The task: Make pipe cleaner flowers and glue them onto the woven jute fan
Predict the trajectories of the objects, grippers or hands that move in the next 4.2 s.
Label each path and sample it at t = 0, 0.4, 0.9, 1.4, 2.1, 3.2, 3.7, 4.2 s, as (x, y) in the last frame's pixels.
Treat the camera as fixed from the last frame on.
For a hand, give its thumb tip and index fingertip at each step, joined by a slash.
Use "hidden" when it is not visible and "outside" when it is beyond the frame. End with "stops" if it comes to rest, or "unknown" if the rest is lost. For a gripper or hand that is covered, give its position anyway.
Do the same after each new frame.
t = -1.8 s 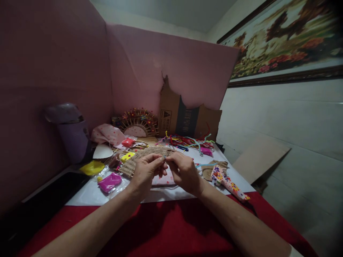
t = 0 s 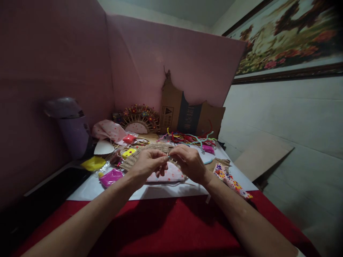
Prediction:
left hand: (171, 157)/(168, 163) (167, 154)/(165, 159) (167, 151)/(168, 153) (173, 159)/(169, 165) (168, 153)/(167, 158) (170, 156)/(169, 162) (168, 154)/(169, 158) (169, 155)/(168, 157)

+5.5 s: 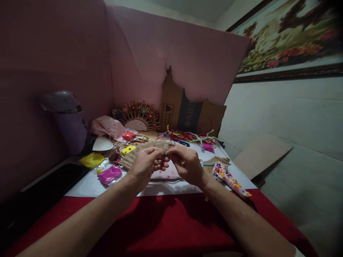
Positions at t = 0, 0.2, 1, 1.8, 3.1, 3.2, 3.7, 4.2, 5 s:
left hand: (168, 151)/(165, 154) (167, 151)/(163, 153) (165, 157)/(167, 159) (162, 156)/(169, 158) (173, 157)/(170, 162) (172, 156)/(168, 161) (167, 151)/(164, 155) (166, 147)/(165, 155) (170, 156)/(167, 161)
right hand: (171, 156)/(167, 158) (169, 155)/(167, 158) (169, 155)/(171, 159) (171, 156)/(173, 159) (171, 152)/(172, 156) (172, 151)/(174, 156) (169, 157)/(167, 160) (170, 155)/(168, 158) (172, 155)/(171, 157)

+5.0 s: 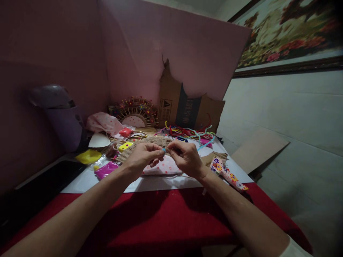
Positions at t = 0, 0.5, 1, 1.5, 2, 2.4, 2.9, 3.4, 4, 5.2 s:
light blue pipe cleaner: (165, 150) (163, 151) (164, 150) (165, 152) (165, 154) (167, 135) (167, 131) (161, 133) (153, 141) (156, 140)
left hand: (167, 152)/(164, 157) (164, 151)/(162, 152) (166, 150)/(163, 153) (167, 152)/(164, 155) (167, 154)/(163, 157) (163, 145)/(161, 147) (167, 149)/(164, 154) (166, 150)/(163, 155) (163, 150)/(160, 152) (162, 149)/(159, 151)
right hand: (169, 151)/(168, 153) (168, 156)/(167, 160) (169, 153)/(167, 154) (170, 151)/(169, 154) (170, 152)/(168, 155) (173, 143)/(172, 145) (165, 146)/(169, 152) (166, 151)/(166, 154) (166, 151)/(162, 151) (165, 151)/(165, 155)

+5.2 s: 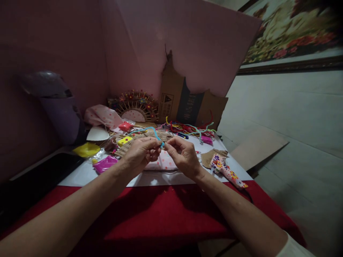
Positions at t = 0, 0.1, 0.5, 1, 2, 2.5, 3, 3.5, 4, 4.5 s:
light blue pipe cleaner: (156, 135) (157, 135) (164, 133) (176, 131) (182, 132) (179, 130) (167, 139) (164, 144) (165, 145) (165, 140)
left hand: (163, 144)/(160, 146) (164, 143)/(159, 147) (167, 146)/(163, 152) (170, 149)/(167, 153) (164, 148)/(164, 146) (165, 149)/(164, 146) (160, 146)/(158, 142) (164, 146)/(162, 143) (167, 148)/(165, 145) (169, 147)/(165, 145)
right hand: (166, 146)/(166, 150) (164, 146)/(166, 151) (167, 143)/(169, 152) (168, 142)/(170, 145) (168, 141)/(170, 144) (166, 143)/(169, 147) stops

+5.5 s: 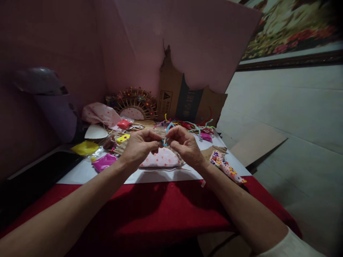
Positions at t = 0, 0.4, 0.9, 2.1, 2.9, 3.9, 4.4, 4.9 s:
light blue pipe cleaner: (168, 129) (164, 130) (160, 129) (162, 132) (164, 133) (172, 128) stops
left hand: (165, 144)/(163, 141) (164, 143)/(160, 140) (163, 140)/(159, 138) (163, 142)/(163, 140) (166, 151)/(161, 140) (167, 149)/(163, 145) (164, 146)/(160, 143) (166, 149)/(162, 146)
right hand: (169, 142)/(169, 138) (166, 141)/(165, 141) (166, 143)/(162, 143) (165, 142)/(162, 145) (165, 137)/(165, 145) (166, 137)/(172, 142) (168, 136)/(174, 141) (165, 140)/(172, 141)

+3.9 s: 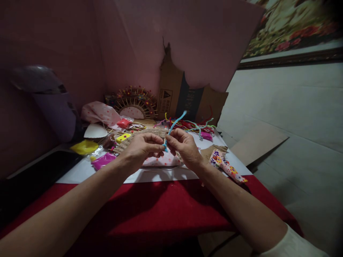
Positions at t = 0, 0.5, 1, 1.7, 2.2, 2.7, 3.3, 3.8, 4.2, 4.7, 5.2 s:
light blue pipe cleaner: (172, 127) (175, 127) (174, 127) (173, 129) (174, 129) (178, 134) (182, 127) (186, 130) (175, 130) (174, 127) (172, 124)
left hand: (167, 148)/(163, 144) (164, 145)/(160, 142) (166, 148)/(162, 145) (164, 150)/(161, 142) (164, 153)/(161, 144) (167, 147)/(166, 147) (167, 149)/(165, 148) (170, 150)/(166, 152) (167, 146)/(163, 151) (167, 145)/(164, 149) (167, 147)/(162, 152)
right hand: (167, 136)/(172, 141) (168, 135)/(174, 140) (165, 139)/(172, 140) (163, 142)/(170, 142) (161, 146)/(166, 142) (166, 139)/(172, 136) (165, 138)/(168, 140) (166, 137)/(169, 141) (165, 137)/(168, 140) (165, 138)/(168, 143) (163, 139)/(167, 144)

